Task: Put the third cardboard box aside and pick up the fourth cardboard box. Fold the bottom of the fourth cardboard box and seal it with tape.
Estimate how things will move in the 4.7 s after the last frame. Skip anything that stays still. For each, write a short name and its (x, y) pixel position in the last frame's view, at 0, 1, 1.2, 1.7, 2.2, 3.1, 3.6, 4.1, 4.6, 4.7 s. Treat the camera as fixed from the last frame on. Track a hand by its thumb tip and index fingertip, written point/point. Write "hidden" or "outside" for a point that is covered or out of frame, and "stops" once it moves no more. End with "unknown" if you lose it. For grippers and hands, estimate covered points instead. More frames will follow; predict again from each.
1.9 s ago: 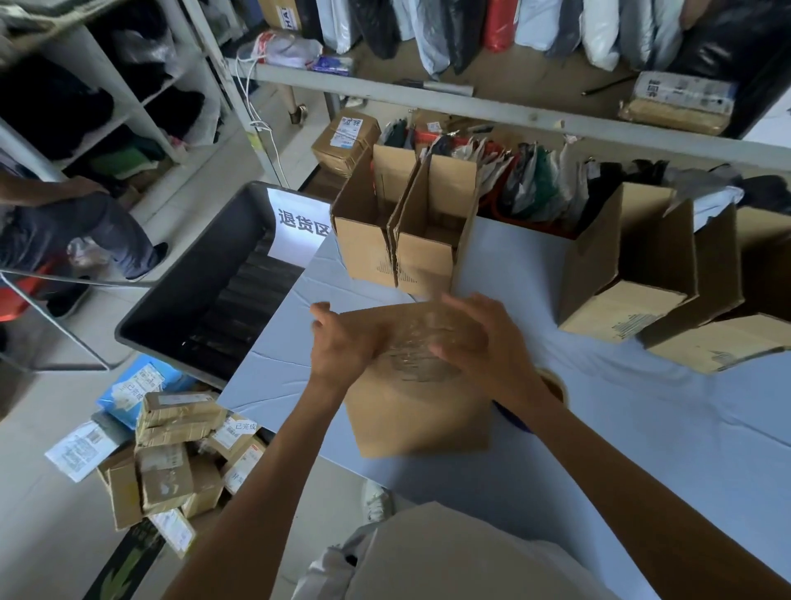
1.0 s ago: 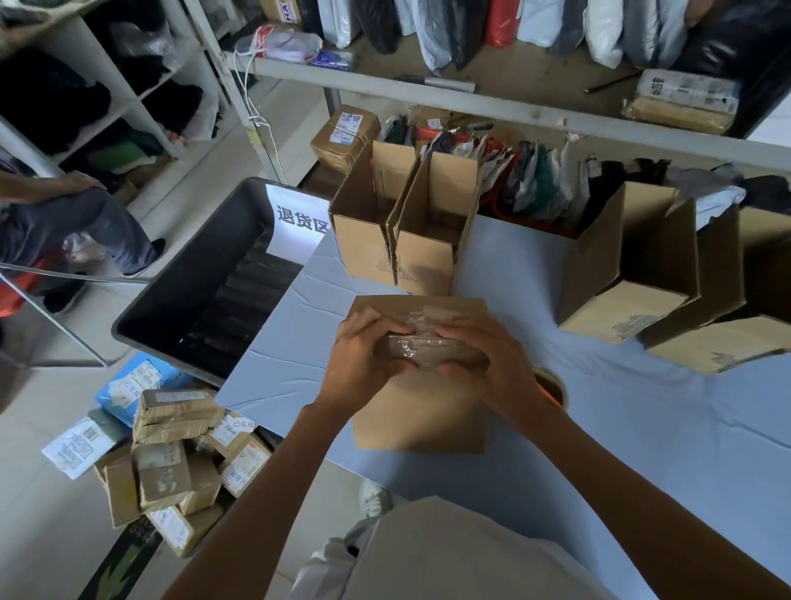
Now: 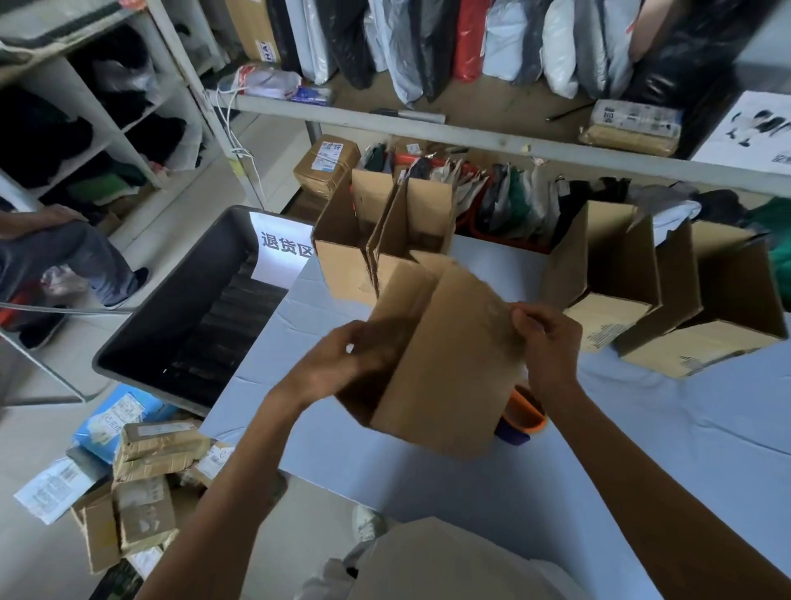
brown cardboard box: (435, 355) (550, 320) (516, 347) (384, 381) (377, 377) (361, 382) stops
orange and blue tape dispenser: (520, 414) (520, 414) (520, 414) (520, 414) (520, 414) (497, 387) (504, 385) (499, 385) (476, 384) (470, 387)
left hand: (390, 344)/(383, 325) (576, 303)/(547, 298) (566, 328)/(542, 314) (450, 323)/(434, 314) (430, 334)/(432, 339) (431, 357)/(441, 322) (477, 357)/(475, 359) (453, 351)/(454, 358) (407, 360)/(422, 367) (401, 370)/(419, 376)
right hand: (518, 312)/(508, 305) (603, 280)/(585, 260) (576, 292)/(570, 296) (456, 354)/(469, 351) (423, 369)/(428, 374) (497, 414)/(500, 386) (514, 423)/(506, 380) (478, 416)/(495, 381) (468, 415)/(479, 380) (463, 419)/(469, 378)

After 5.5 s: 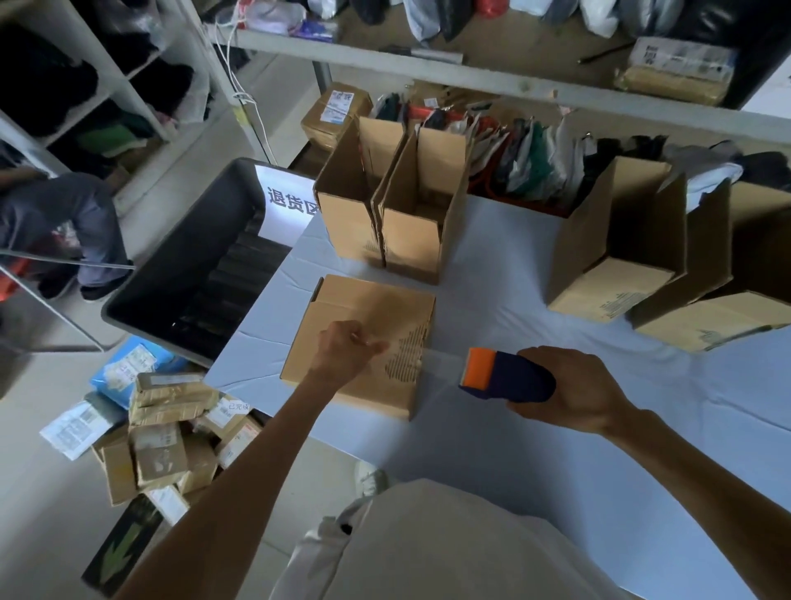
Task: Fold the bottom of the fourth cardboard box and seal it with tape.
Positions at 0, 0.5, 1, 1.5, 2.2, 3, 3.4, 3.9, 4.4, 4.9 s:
orange and blue tape dispenser: (506, 375) (490, 378) (451, 373) (487, 358) (496, 343) (471, 346) (484, 363) (494, 349) (482, 348) (485, 354)
left hand: (388, 339)/(370, 348) (393, 351)/(375, 313) (416, 368)/(415, 353) (425, 373)/(418, 378) (447, 313)/(457, 323) (405, 330)/(419, 330) (383, 332)/(391, 337) (397, 324)/(394, 325) (389, 330)/(367, 303) (407, 325)/(415, 329)
right hand: (513, 405)/(523, 379) (501, 404)/(502, 372) (471, 390)/(474, 375) (497, 381)/(504, 358) (493, 376)/(489, 318) (473, 375)/(473, 334) (496, 392)/(493, 364) (504, 380)/(506, 350) (495, 378)/(493, 346) (487, 364)/(485, 354)

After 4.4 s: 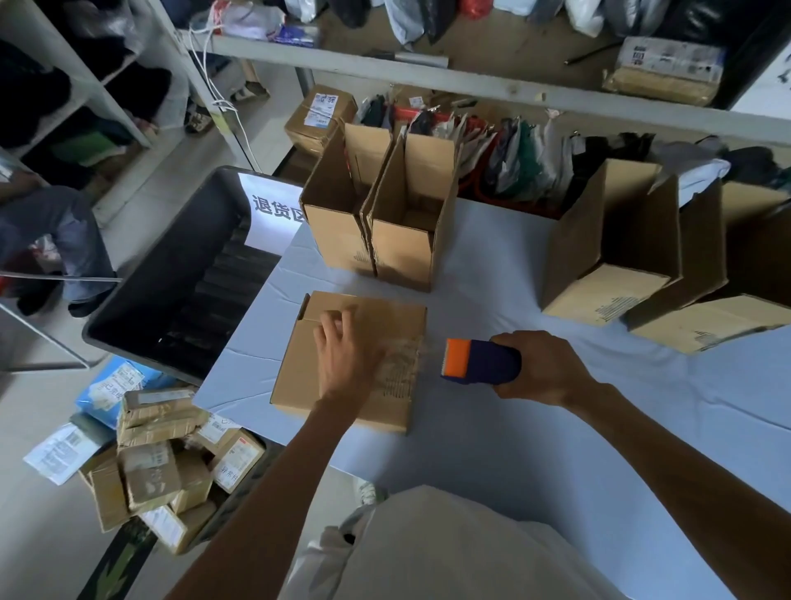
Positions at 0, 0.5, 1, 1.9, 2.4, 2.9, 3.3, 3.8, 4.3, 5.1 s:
brown cardboard box: (352, 359) (353, 355) (353, 354) (413, 354) (409, 365) (414, 366) (403, 365) (398, 367) stops
orange and blue tape dispenser: (480, 361) (482, 368) (509, 364) (517, 386) stops
left hand: (383, 345)/(360, 318) (402, 341)/(410, 345) (427, 353)/(431, 327) (369, 317)/(357, 311) (401, 353)/(359, 326) (408, 343)/(352, 324) (387, 317)/(328, 307) (394, 330)/(398, 328) (393, 330)/(395, 316) (400, 328)/(398, 302)
right hand: (494, 392)/(491, 359) (485, 377)/(483, 368) (517, 390)/(504, 346) (462, 329)/(482, 297) (439, 333)/(484, 306) (453, 309)/(486, 297) (452, 311)/(466, 276) (413, 340)/(412, 324) (416, 320)/(412, 308) (404, 328)/(408, 297)

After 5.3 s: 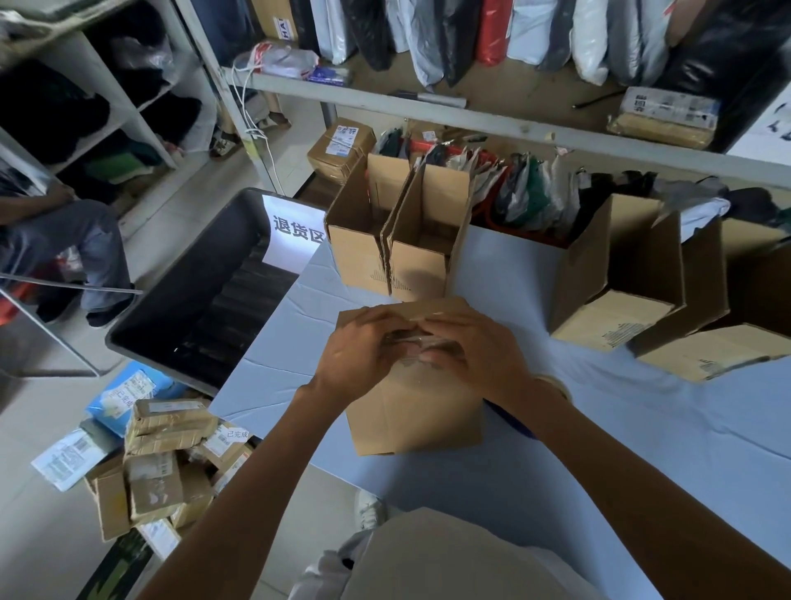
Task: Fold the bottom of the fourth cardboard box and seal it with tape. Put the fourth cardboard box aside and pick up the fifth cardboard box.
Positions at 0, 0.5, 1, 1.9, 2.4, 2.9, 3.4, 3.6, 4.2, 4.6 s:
brown cardboard box: (412, 377) (414, 379) (444, 367) (523, 307) (526, 259) (527, 252) (538, 246) stops
brown cardboard box: (428, 233) (428, 233) (428, 233) (428, 233) (428, 233) (428, 233) (431, 228) (428, 230) (420, 303) (407, 335)
left hand: (409, 343)/(410, 325) (409, 342)/(409, 335) (392, 305)/(390, 283) (509, 292)/(494, 285) (508, 256)/(507, 226) (513, 248)/(512, 223) (441, 240)/(445, 231) (424, 265)/(434, 262) (457, 311)/(443, 293) (386, 287)/(398, 290)
right hand: (421, 348)/(424, 321) (425, 346)/(423, 320) (513, 323)/(505, 301) (578, 306)/(580, 275) (568, 271)/(572, 226) (559, 259)/(578, 212) (548, 255)/(558, 222) (522, 284)/(525, 254) (467, 342)/(462, 294) (467, 341)/(501, 299)

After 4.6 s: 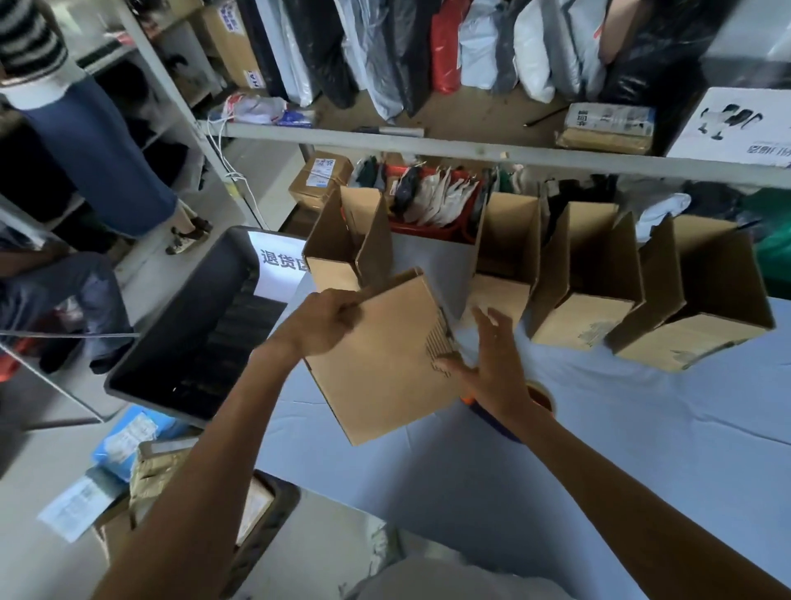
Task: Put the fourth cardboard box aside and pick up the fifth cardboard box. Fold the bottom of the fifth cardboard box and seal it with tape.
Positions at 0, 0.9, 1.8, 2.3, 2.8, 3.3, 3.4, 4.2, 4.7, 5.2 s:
brown cardboard box: (384, 355) (375, 402) (371, 392) stops
orange and blue tape dispenser: (519, 408) (519, 408) (501, 399) (498, 381) (480, 364) (463, 386) (461, 395) (502, 415) (494, 413) (469, 417)
left hand: (356, 312)/(368, 314) (426, 359)/(440, 331) (430, 367)/(440, 363) (456, 371)/(474, 360) (439, 341)/(441, 349) (399, 376)/(417, 383) (393, 391)/(413, 397) (375, 390)/(375, 394) (393, 398)/(372, 394) (414, 412)/(413, 398)
right hand: (440, 356)/(469, 312) (422, 384)/(432, 378) (475, 406)/(505, 393) (498, 407)/(504, 368) (479, 403)/(497, 351) (462, 414)/(465, 375) (466, 424)/(466, 386) (514, 444)/(513, 412) (509, 439)/(508, 410) (488, 440)/(484, 418)

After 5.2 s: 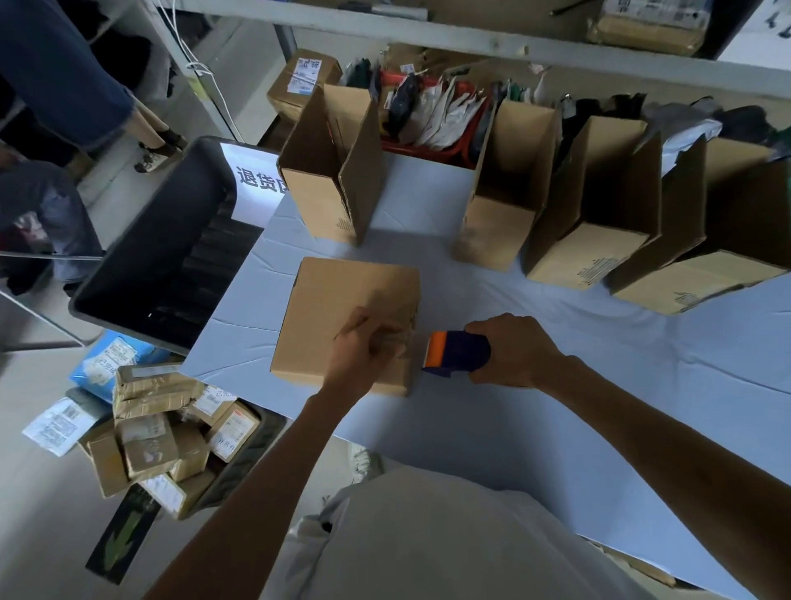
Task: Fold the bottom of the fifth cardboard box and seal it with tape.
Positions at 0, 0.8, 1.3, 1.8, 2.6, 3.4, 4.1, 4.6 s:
orange and blue tape dispenser: (456, 351) (471, 357) (483, 341) (483, 311) (452, 298) (480, 306) (450, 317) (481, 317)
left hand: (399, 345)/(398, 330) (399, 345)/(414, 340) (422, 312)/(435, 322) (418, 291)/(435, 298) (385, 296)/(401, 296) (389, 295)/(378, 299) (403, 311)/(409, 304) (407, 314)/(427, 301)
right hand: (474, 375)/(472, 353) (478, 378)/(480, 353) (479, 376)/(477, 319) (477, 350)/(478, 283) (448, 332)/(446, 281) (488, 334)/(482, 297) (463, 341)/(461, 312) (477, 340)/(489, 299)

